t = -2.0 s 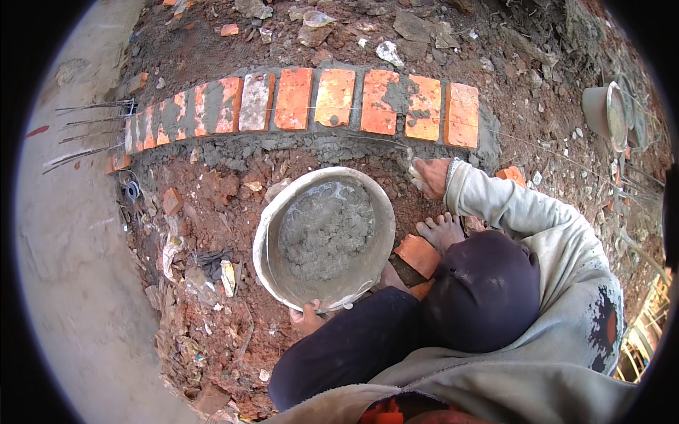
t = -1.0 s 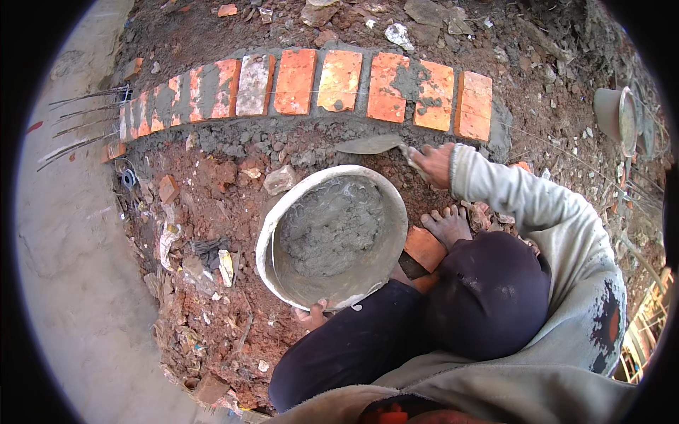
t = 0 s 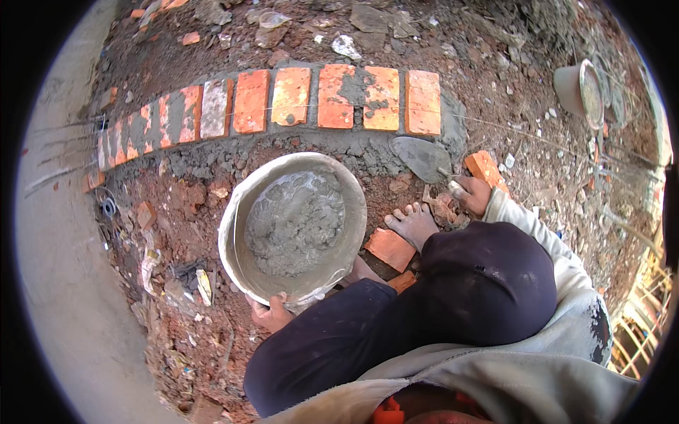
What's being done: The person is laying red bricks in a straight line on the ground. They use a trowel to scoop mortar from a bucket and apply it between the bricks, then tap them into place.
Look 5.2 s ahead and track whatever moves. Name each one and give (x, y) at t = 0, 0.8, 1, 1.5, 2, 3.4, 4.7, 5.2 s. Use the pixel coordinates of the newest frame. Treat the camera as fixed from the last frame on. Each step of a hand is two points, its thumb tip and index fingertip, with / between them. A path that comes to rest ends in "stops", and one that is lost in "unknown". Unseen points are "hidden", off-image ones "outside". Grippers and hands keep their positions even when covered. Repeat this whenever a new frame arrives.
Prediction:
white mortar bucket with wire handle: (293, 230) (297, 212) (296, 210) (294, 207) (290, 209) (288, 211) (292, 217) (292, 217)
steel trowel with wooden handle: (431, 164) (323, 200) (330, 206) (340, 210) (308, 195) (323, 215) (295, 146) (215, 78)
thin guide string: (276, 105) (276, 105) (276, 105) (276, 105) (276, 105) hidden (249, 131) (256, 135)
left hand: (277, 297)/(265, 284) (262, 245)/(253, 244) (260, 244)/(253, 244) (255, 229)/(252, 234) (246, 238)/(249, 244) (243, 240)/(246, 244) (224, 145)/(223, 145) (238, 143)/(231, 139)
right hand: (452, 190)/(451, 187) (368, 213)/(356, 194) (369, 204)/(368, 186) (369, 215)/(374, 204) (351, 190)/(342, 171) (360, 197)/(357, 179) (341, 133)/(360, 123) (252, 78)/(267, 77)

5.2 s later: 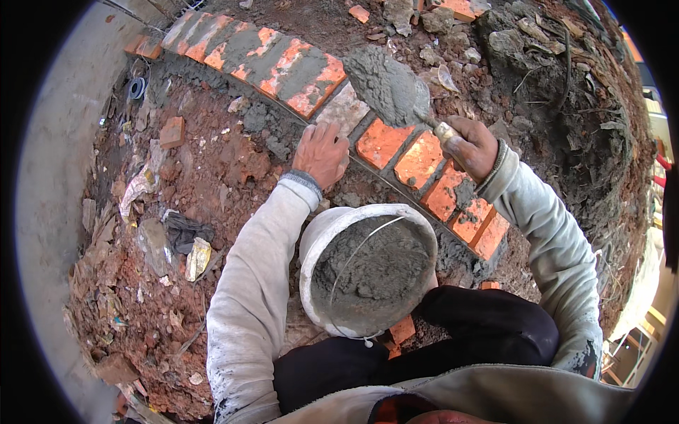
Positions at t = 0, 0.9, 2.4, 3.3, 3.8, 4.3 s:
steel trowel with wooden handle: (403, 98) (358, 65) (358, 72) (375, 71) (371, 62) (364, 75)
thin guide string: (345, 152) (328, 162) (326, 156) (331, 137) (328, 136) (323, 143)
left hand: (343, 156)/(340, 147) (326, 136)/(309, 125) (327, 137)/(315, 125) (327, 112)/(318, 98) (322, 114)/(309, 100) (320, 118)/(302, 106)
right hand: (443, 141)/(445, 147) (405, 64)/(389, 48) (399, 73)/(379, 58) (422, 73)/(403, 57) (410, 70)/(393, 55) (404, 77)/(387, 64)

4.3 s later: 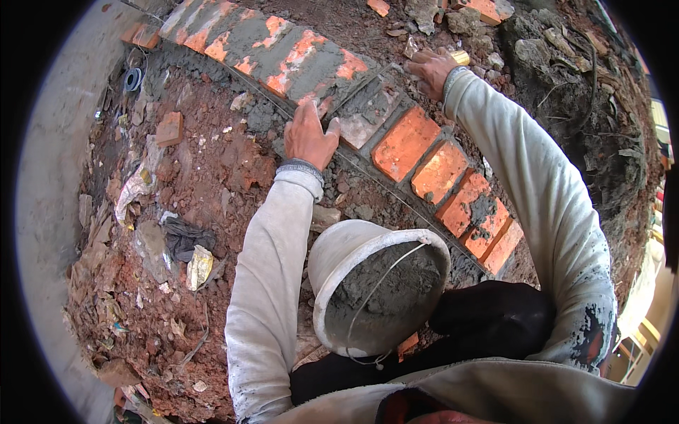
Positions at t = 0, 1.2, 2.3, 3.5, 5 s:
steel trowel with wooden handle: (382, 74) (370, 69) (419, 107) (410, 182) (443, 150)
thin guide string: (337, 152) (337, 157) (368, 157) (361, 161) (332, 132)
left hand: (333, 122)/(313, 106) (327, 134)/(321, 128) (361, 156)/(364, 144) (356, 163)/(358, 149) (321, 113)/(328, 99)
right hand: (427, 80)/(408, 65) (417, 81)/(398, 62) (466, 113)/(451, 98) (436, 190)/(439, 192) (469, 190)/(481, 189)

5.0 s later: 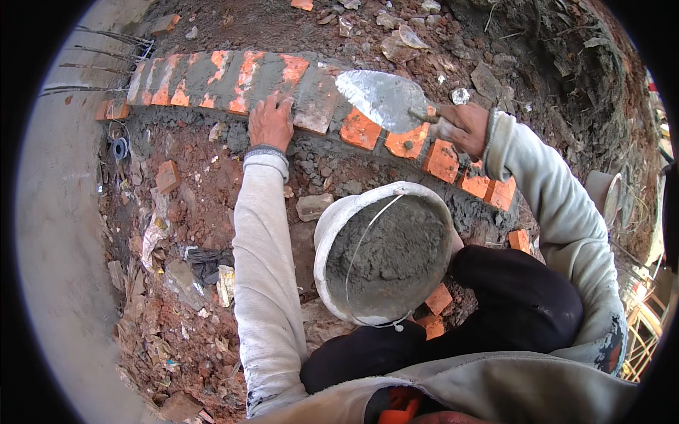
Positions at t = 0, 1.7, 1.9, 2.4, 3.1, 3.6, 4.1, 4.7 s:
steel trowel with wooden handle: (395, 105) (449, 197) (418, 195) (423, 213) (425, 263) (466, 141) (416, 85) (426, 109)
thin guide string: (297, 128) (373, 128) (373, 128) (373, 128) (373, 128) (380, 136) (376, 163) (378, 157)
left hand: (285, 116)/(286, 102) (367, 300)/(309, 239) (350, 273)/(302, 234) (344, 273)/(309, 234) (320, 214)/(323, 193) (371, 141)/(373, 133) (371, 158)/(360, 152) (372, 153)/(370, 140)
right hand: (433, 131)/(449, 128) (498, 209)/(498, 197) (469, 222)/(464, 207) (463, 228)/(459, 210) (482, 260)/(484, 255) (510, 149)/(514, 155) (457, 94)/(447, 76) (469, 115)/(455, 102)

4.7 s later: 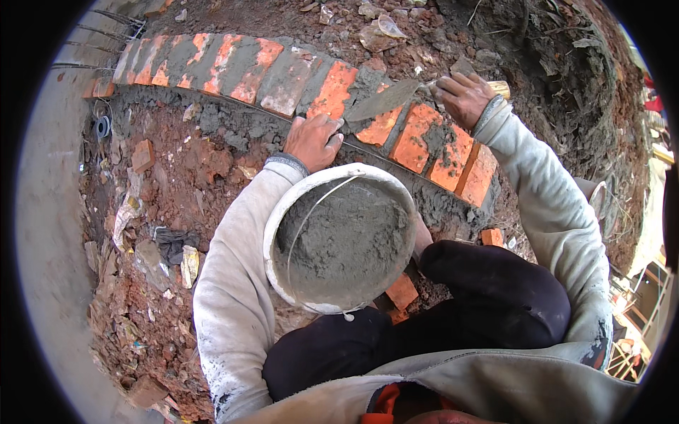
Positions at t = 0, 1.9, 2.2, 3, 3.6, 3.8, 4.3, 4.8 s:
steel trowel with wooden handle: (398, 96) (401, 93) (390, 82) (396, 104) (371, 145) (391, 156) (416, 164) (391, 67)
thin guide string: (344, 142) (347, 144) (348, 144) (349, 140) (316, 157) (319, 157) (323, 152) (325, 147)
left hand: (339, 138)/(338, 125) (347, 154)/(347, 137) (346, 152)/(345, 136) (343, 143)/(341, 132) (311, 165)/(308, 152) (311, 162)/(307, 149) (315, 158)/(312, 147) (315, 154)/(314, 143)
right hand: (442, 104)/(428, 91) (448, 104)/(438, 90) (437, 75)/(423, 64) (441, 131)/(434, 111) (384, 142)/(388, 157) (409, 162)/(407, 175) (436, 174)/(435, 189) (419, 86)/(418, 78)

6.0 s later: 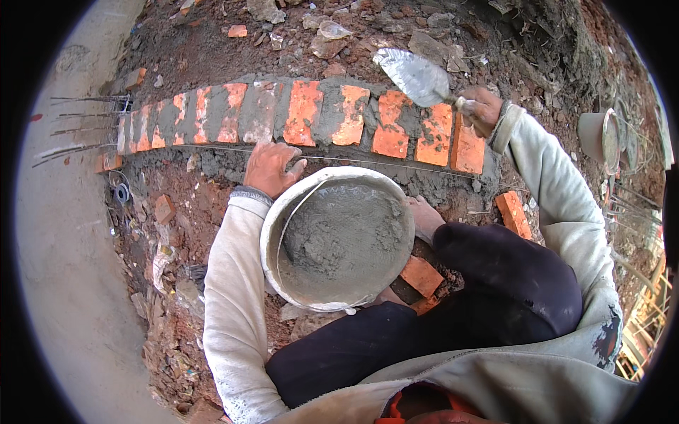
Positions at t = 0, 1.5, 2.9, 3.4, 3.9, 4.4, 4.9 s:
steel trowel with wooden handle: (424, 83) (373, 118) (370, 113) (358, 116) (363, 124) (369, 96) (366, 137)
thin guide string: (306, 157) (309, 160) (307, 158) (308, 156) (311, 148) (318, 147) (318, 151)
left hand: (302, 164)/(294, 154) (306, 170)/(298, 159) (306, 168)/(298, 155) (305, 166)/(297, 153) (306, 158)/(301, 143) (314, 163)/(308, 142) (313, 168)/(307, 145)
right hand: (458, 108)/(460, 114) (402, 123)/(417, 132) (395, 124)/(402, 121) (386, 126)/(393, 122) (392, 124)/(398, 119) (410, 113)/(409, 103) (386, 130)/(397, 146)

